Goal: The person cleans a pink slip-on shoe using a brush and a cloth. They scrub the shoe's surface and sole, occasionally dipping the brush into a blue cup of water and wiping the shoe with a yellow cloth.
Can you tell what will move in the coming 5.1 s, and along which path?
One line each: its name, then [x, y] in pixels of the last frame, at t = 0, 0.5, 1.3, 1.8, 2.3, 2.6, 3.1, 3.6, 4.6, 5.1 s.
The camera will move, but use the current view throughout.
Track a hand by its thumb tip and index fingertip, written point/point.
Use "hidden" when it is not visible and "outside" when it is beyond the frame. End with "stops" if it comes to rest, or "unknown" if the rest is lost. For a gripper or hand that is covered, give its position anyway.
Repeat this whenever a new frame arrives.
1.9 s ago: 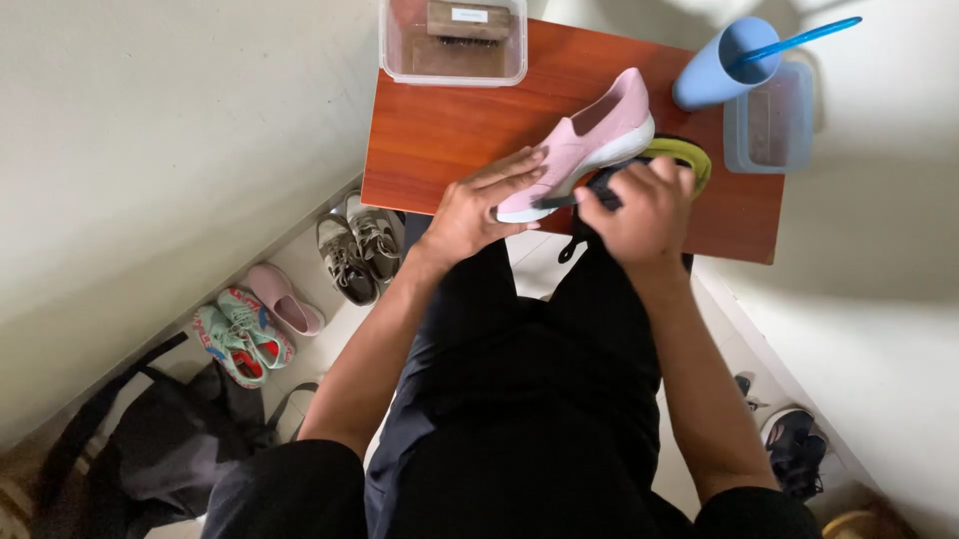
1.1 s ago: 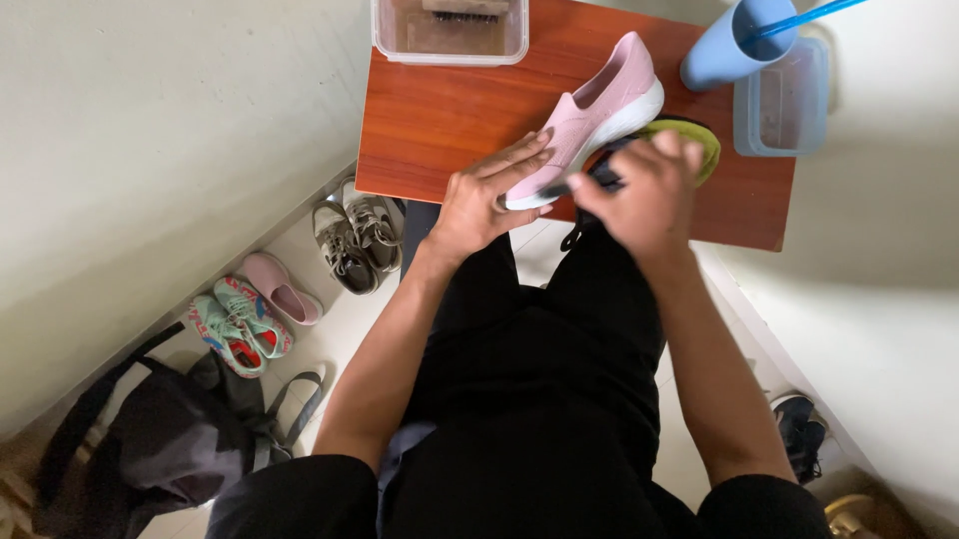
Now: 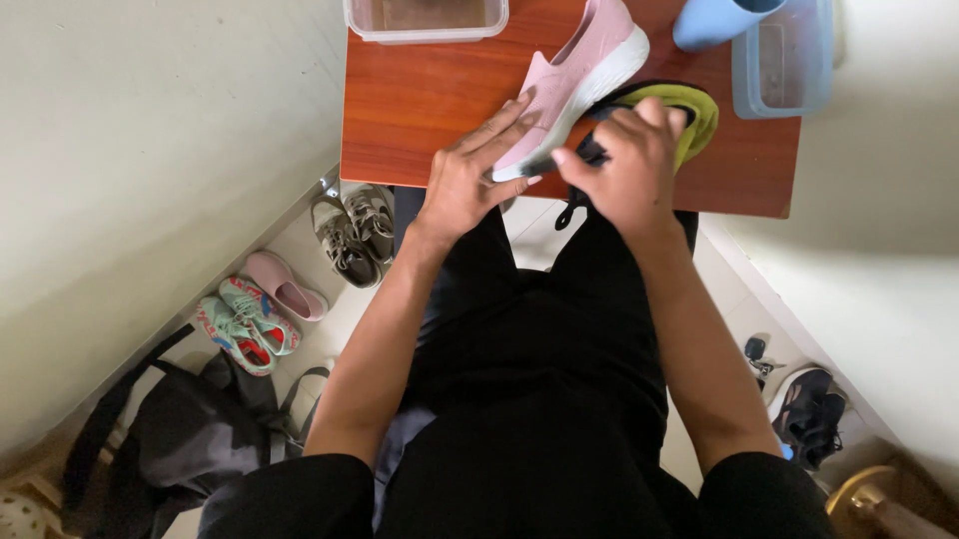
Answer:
pink slip-on shoe: [575, 84] [577, 87] [567, 84] [571, 90] [568, 87] [571, 92] [572, 86] [572, 93] [578, 97] [584, 103]
black toothbrush: [589, 153] [613, 140] [584, 154] [616, 142] [620, 142] [616, 145] [625, 140] [598, 158] [618, 164] [606, 169]
left hand: [541, 178]/[534, 116] [545, 180]/[540, 126] [543, 179]/[537, 122] [542, 180]/[537, 126] [541, 174]/[535, 117] [544, 180]/[537, 120] [541, 179]/[535, 118] [543, 184]/[536, 128] [547, 189]/[543, 137] [548, 194]/[546, 143]
right hand: [559, 152]/[606, 161] [581, 130]/[632, 151] [543, 149]/[603, 166] [589, 127]/[629, 149] [593, 125]/[622, 148] [583, 126]/[626, 147] [602, 119]/[635, 148] [561, 154]/[605, 163] [581, 156]/[622, 174] [569, 162]/[603, 172]

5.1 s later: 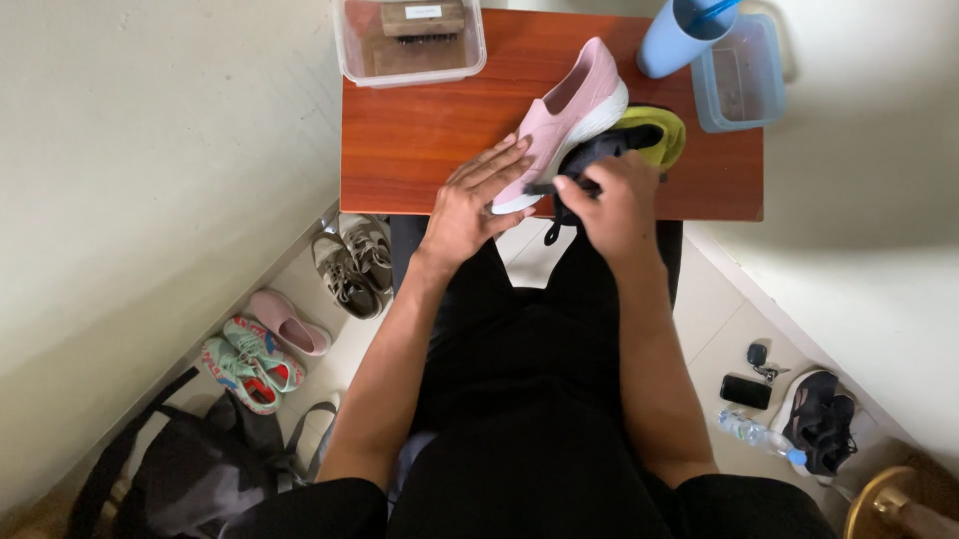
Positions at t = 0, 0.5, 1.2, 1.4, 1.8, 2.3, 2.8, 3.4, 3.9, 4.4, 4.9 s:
black toothbrush: [592, 186] [589, 184] [597, 179] [586, 183] [589, 183] [581, 186] [603, 178] [577, 188] [561, 193] [553, 193] [572, 187]
right hand: [557, 181]/[589, 188] [552, 180]/[579, 186] [564, 172]/[588, 175] [551, 176]/[576, 180] [556, 174]/[577, 179] [546, 178]/[572, 185] [578, 164]/[595, 177] [545, 182]/[566, 188] [526, 189]/[553, 193] [516, 191]/[546, 193] [537, 184]/[562, 187]

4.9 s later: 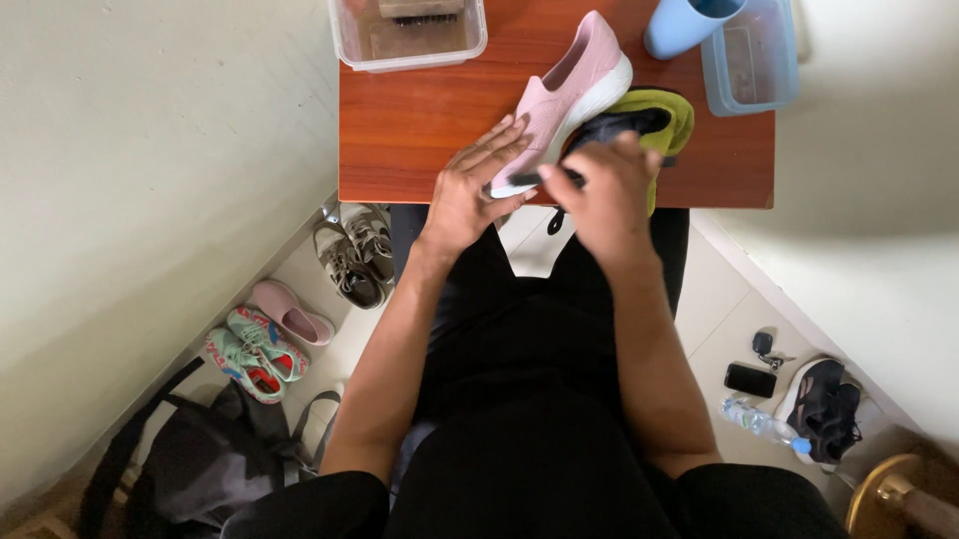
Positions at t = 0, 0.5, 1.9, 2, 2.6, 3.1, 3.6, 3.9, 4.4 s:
black toothbrush: [577, 174] [602, 169] [604, 168] [586, 172] [592, 171] [600, 167] [598, 173] [562, 180] [598, 171]
right hand: [541, 171]/[567, 173] [572, 159]/[592, 165] [576, 153]/[595, 164] [551, 163]/[572, 170] [557, 159]/[578, 170] [568, 156]/[587, 167] [561, 166]/[587, 170] [527, 178]/[550, 178] [565, 157]/[583, 169]

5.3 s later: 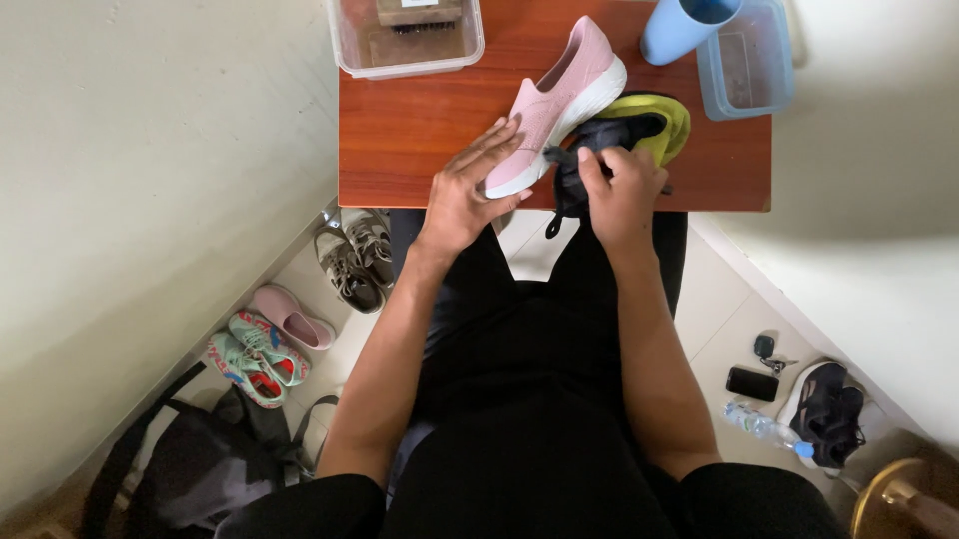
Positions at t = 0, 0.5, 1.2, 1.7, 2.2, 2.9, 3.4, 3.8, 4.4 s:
black toothbrush: [604, 168] [581, 179] [594, 177] [571, 187] [555, 192] [604, 178] [604, 179] [606, 177] [568, 188]
right hand: [586, 151]/[598, 173] [554, 167]/[570, 188] [565, 163]/[587, 186] [536, 181]/[560, 191] [524, 189]/[549, 193] [577, 166]/[594, 173] [577, 166]/[590, 179] [581, 164]/[592, 181] [533, 187]/[555, 190]

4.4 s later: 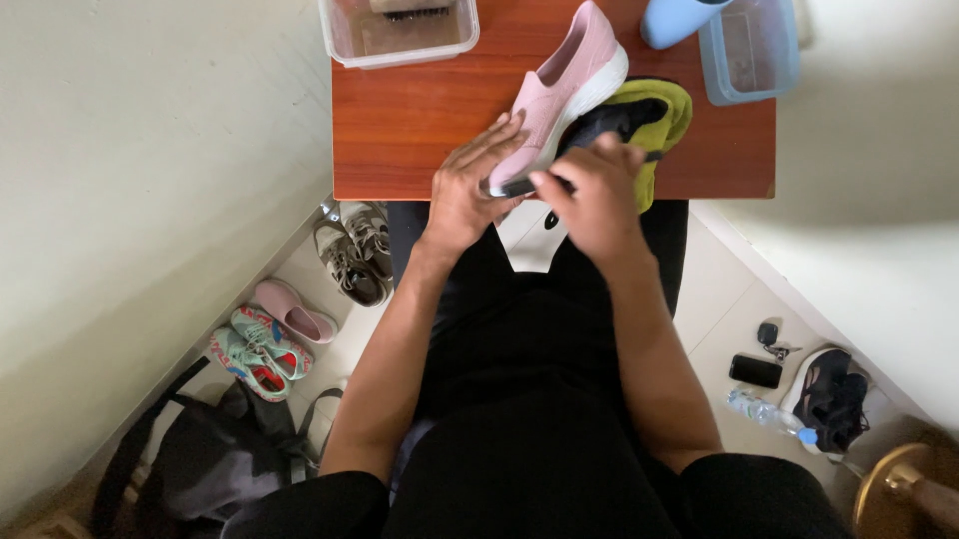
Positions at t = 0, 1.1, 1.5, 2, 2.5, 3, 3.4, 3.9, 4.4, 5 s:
black toothbrush: [566, 177] [584, 166] [566, 175] [571, 172] [562, 171] [584, 166] [585, 167] [596, 165] [607, 165] [580, 178]
right hand: [531, 176]/[553, 179] [548, 156]/[566, 163] [530, 170]/[551, 174] [533, 169]/[556, 172] [526, 166]/[543, 172] [549, 160]/[566, 173] [550, 157]/[565, 171] [565, 152]/[577, 163] [574, 157]/[594, 169] [541, 174]/[563, 176]

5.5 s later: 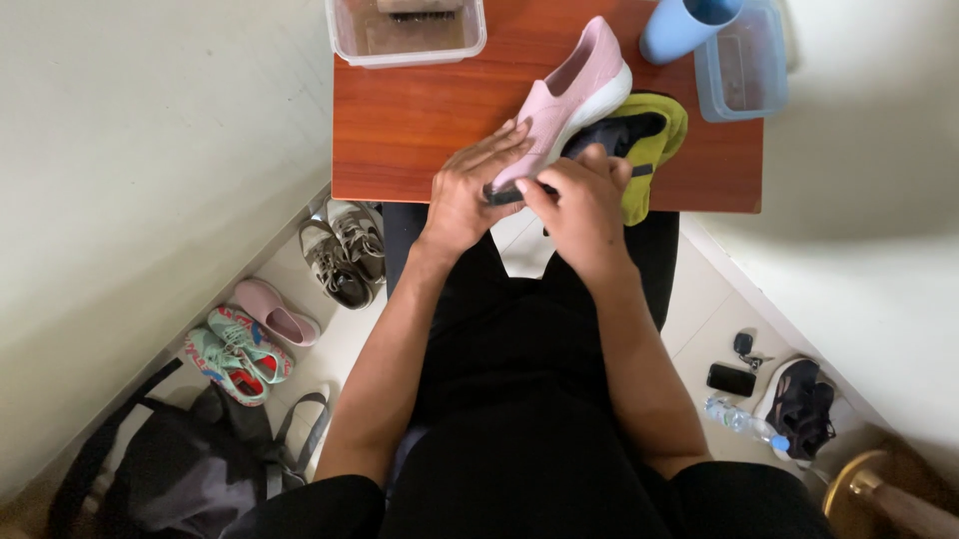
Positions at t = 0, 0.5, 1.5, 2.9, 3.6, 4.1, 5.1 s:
black toothbrush: [551, 187] [582, 175] [589, 168] [581, 171] [592, 173] [578, 177] [573, 178]
right hand: [517, 183]/[541, 189] [547, 163]/[564, 179] [563, 155]/[572, 168] [549, 160]/[563, 176] [559, 162]/[579, 175] [542, 168]/[563, 179] [537, 174]/[560, 182]

